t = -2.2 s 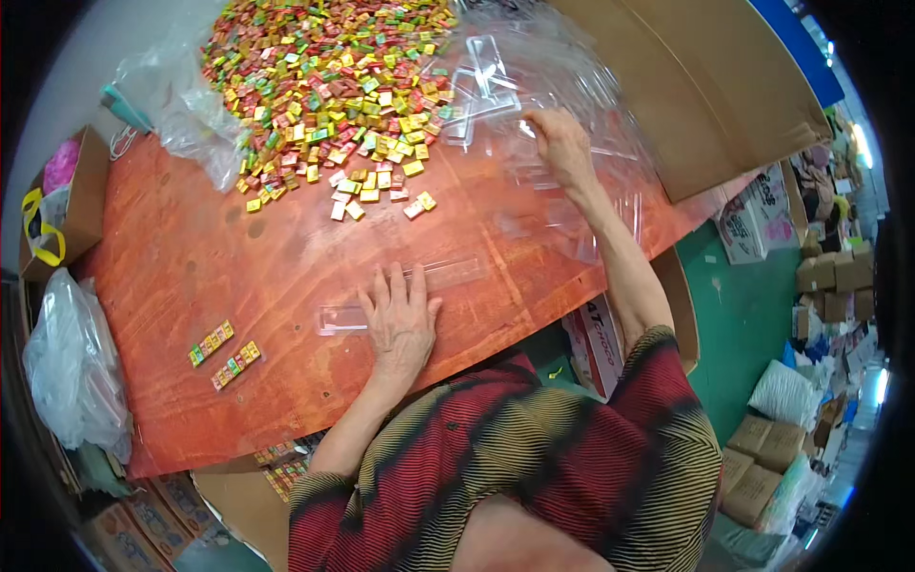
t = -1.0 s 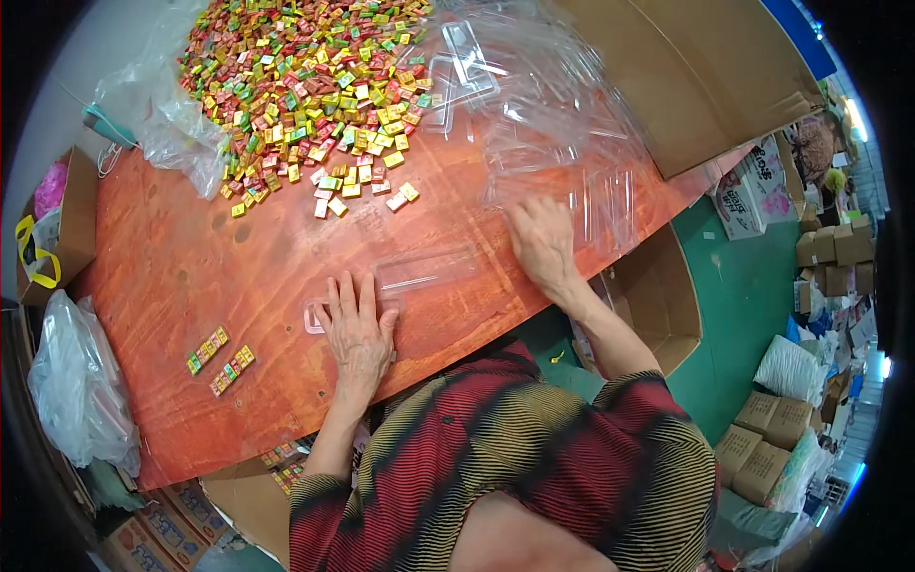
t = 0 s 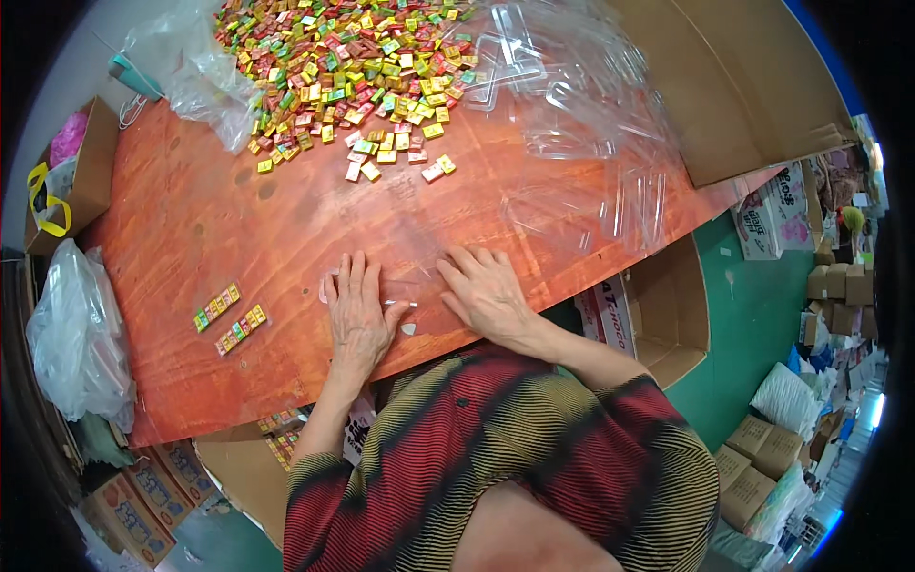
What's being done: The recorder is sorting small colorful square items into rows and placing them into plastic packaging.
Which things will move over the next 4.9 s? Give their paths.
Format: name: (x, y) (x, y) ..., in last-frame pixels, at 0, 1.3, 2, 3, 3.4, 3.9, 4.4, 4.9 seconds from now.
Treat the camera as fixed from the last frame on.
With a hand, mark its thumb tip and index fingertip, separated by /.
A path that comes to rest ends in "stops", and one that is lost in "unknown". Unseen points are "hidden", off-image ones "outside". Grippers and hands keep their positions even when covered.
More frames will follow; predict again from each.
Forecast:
clear plastic tray: (369, 290) (380, 297) (393, 305) (384, 307) stops
row of colorful wrapped candies: hidden hidden hidden (333, 198) (347, 209) (351, 207) (322, 230) (353, 217)
left hand: (407, 304)/(378, 261) (347, 152)/(331, 121) (383, 289)/(361, 255) (339, 212)/(329, 188) (357, 222)/(345, 197) (355, 220)/(350, 198) (331, 244)/(324, 221) (369, 233)/(349, 196)
right hand: (452, 299)/(443, 265) (359, 126)/(345, 102) (448, 277)/(434, 265) (350, 219)/(350, 205) (381, 196)/(383, 182) (414, 186)/(414, 172) (335, 219)/(336, 211) (385, 206)/(378, 194)

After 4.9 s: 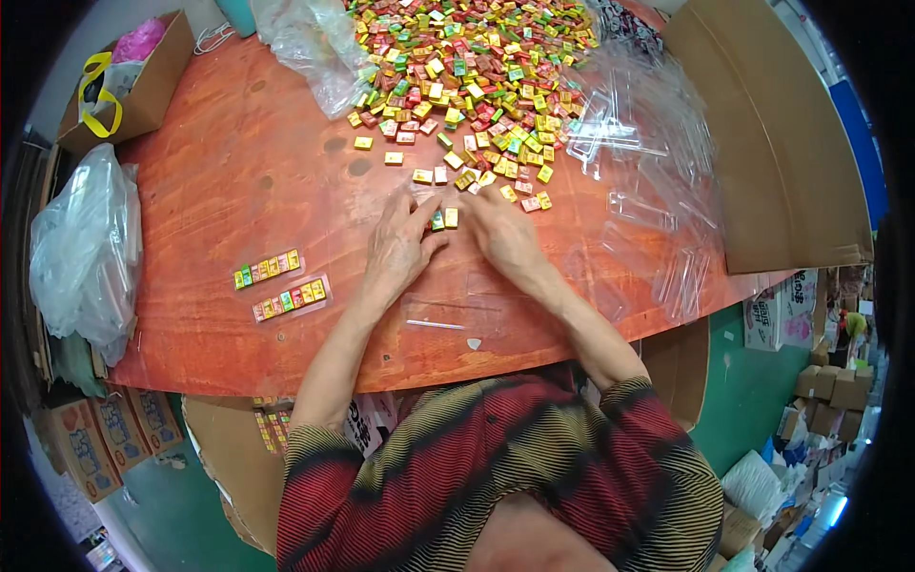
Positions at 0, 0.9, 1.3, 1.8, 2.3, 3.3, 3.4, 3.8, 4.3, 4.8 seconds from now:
row of colorful wrapped candies: (436, 220) (469, 222) (470, 222) (478, 220) (467, 221) (477, 220) stops
left hand: (446, 241)/(438, 199) (461, 239)/(469, 210) (462, 238)/(470, 210) (462, 237)/(469, 208) (461, 237)/(466, 210) (465, 235)/(472, 208) (462, 235)/(472, 208) (460, 237)/(469, 210) (465, 240)/(473, 211) (449, 245)/(452, 203)
right hand: (470, 220)/(467, 206) (541, 206)/(551, 201) (520, 233)/(536, 223) (508, 234)/(516, 207) (509, 213)/(510, 190) (509, 220)/(522, 212) (514, 220)/(519, 203) (513, 234)/(510, 209) (511, 246)/(508, 214) (538, 235)/(535, 203)

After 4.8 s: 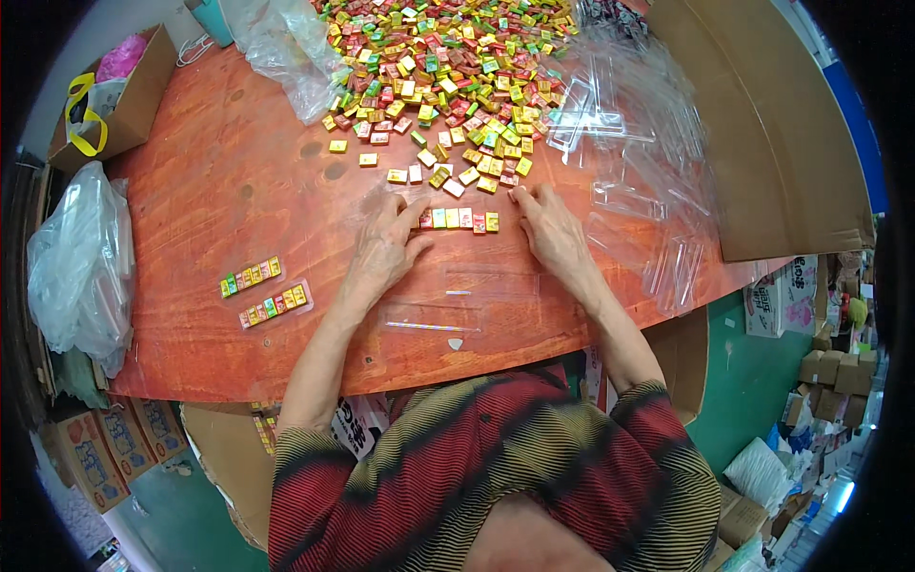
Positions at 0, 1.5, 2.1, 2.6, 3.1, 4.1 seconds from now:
clear plastic tray: (433, 317) (420, 313) (389, 332) (288, 339) stops
clear plastic tray: (492, 282) (492, 282) (493, 234) (498, 235) (478, 272) (470, 314)
row of colorful wrapped candies: (457, 219) (420, 317) (386, 335) (288, 339) stops
left hand: (429, 244)/(429, 201) (440, 347)/(423, 293) (418, 346)/(399, 305) (327, 330)/(301, 303) (416, 253)/(402, 215) (389, 153)/(358, 125)
right hand: (520, 228)/(515, 196) (445, 368)/(437, 309) (487, 266)/(488, 233) (491, 240)/(498, 217) (470, 292)/(463, 271) (420, 126)/(414, 101)

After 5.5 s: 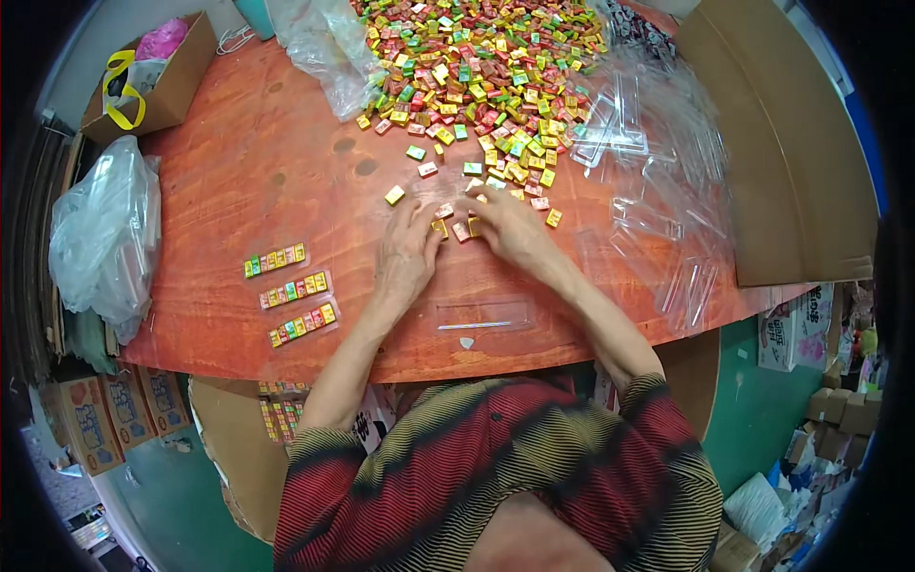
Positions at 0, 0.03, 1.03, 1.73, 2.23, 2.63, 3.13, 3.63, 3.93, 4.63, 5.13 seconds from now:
row of colorful wrapped candies: (449, 229) (448, 230) (449, 237) (468, 235) (470, 236) (463, 243) (456, 249) (468, 248) (467, 249) (461, 257) (451, 255)
left hand: (442, 236)/(436, 209) (440, 234)/(435, 208) (444, 263)/(440, 231) (465, 256)/(464, 225) (473, 254)/(471, 226) (467, 253)/(467, 234) (447, 262)/(455, 236) (463, 266)/(468, 236) (438, 271)/(437, 233) (458, 269)/(461, 243) (454, 267)/(450, 247)
right hand: (474, 224)/(461, 204) (476, 215)/(468, 197) (479, 247)/(472, 215) (502, 204)/(499, 187) (495, 194)/(494, 184) (477, 240)/(482, 224) (484, 256)/(488, 226) (498, 265)/(495, 237) (514, 259)/(514, 235) (480, 267)/(479, 250) (430, 185)/(437, 168)

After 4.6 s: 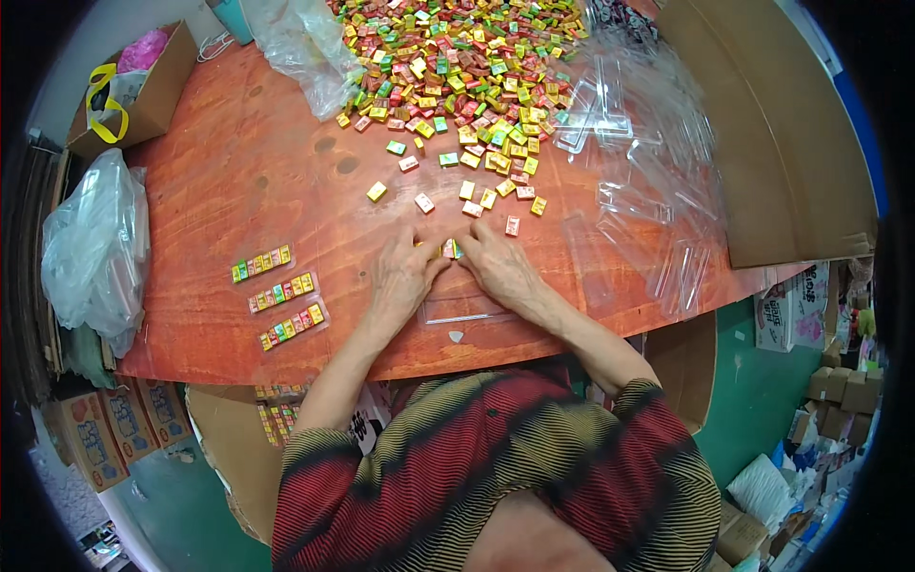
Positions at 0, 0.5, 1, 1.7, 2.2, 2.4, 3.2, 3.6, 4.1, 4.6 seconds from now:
row of colorful wrapped candies: (449, 249) (437, 248) (438, 246) (439, 249) (431, 249) (431, 248) (424, 246) (441, 251) (475, 299) (476, 297)
left hand: (446, 262)/(448, 235) (442, 260)/(437, 239) (447, 260)/(440, 239) (445, 262)/(440, 238) (432, 266)/(429, 238) (426, 266)/(421, 230) (421, 271)/(416, 227) (437, 267)/(446, 235) (467, 316)/(463, 282) (477, 336)/(463, 278)
right hand: (468, 259)/(466, 242) (414, 178)/(421, 161) (439, 166)/(442, 159) (467, 114)/(478, 114) (444, 227)/(448, 209) (465, 231)/(467, 211) (457, 265)/(454, 222) (462, 262)/(453, 237) (496, 312)/(497, 287) (488, 352)/(504, 286)

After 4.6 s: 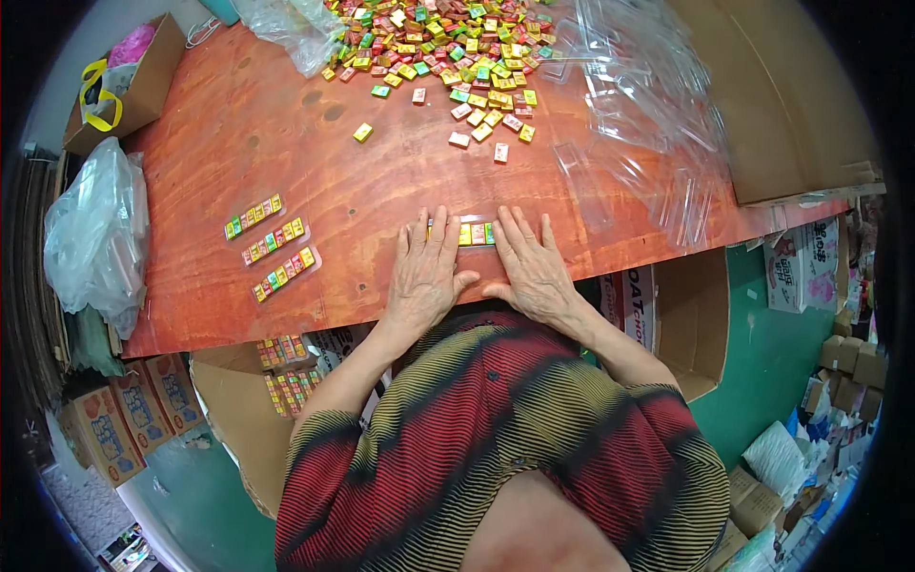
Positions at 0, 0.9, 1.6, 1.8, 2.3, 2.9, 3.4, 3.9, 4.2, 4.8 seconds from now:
clear plastic tray: (473, 233) (387, 258) (291, 284) (291, 284) (291, 284) (285, 279) (273, 263) stops
clear plastic tray: (583, 189) (583, 189) (547, 208) (499, 187) (478, 179) (429, 230) (435, 243) stops
clear plastic tray: hidden hidden (640, 185) (640, 185) (580, 193) (509, 222) (557, 212) (586, 197) stops
row of colorful wrapped candies: (470, 233) (387, 258) (291, 284) (291, 284) (291, 284) (285, 279) (273, 263) stops
left hand: (477, 279)/(457, 219) (429, 285)/(394, 245) (397, 256)/(374, 220) (497, 252)/(496, 212) (501, 212)/(493, 179) (327, 261)/(294, 233) (446, 270)/(434, 222) (409, 116)/(385, 86) (421, 141)/(409, 116) (412, 189)/(404, 160)
right hand: (488, 295)/(501, 225) (428, 307)/(418, 243) (544, 224)/(542, 202) (567, 194)/(572, 169) (583, 177)/(583, 171) (465, 245)/(458, 203) (559, 200)/(561, 172) (444, 129)/(442, 93) (447, 146)/(431, 121) (449, 150)/(451, 142)

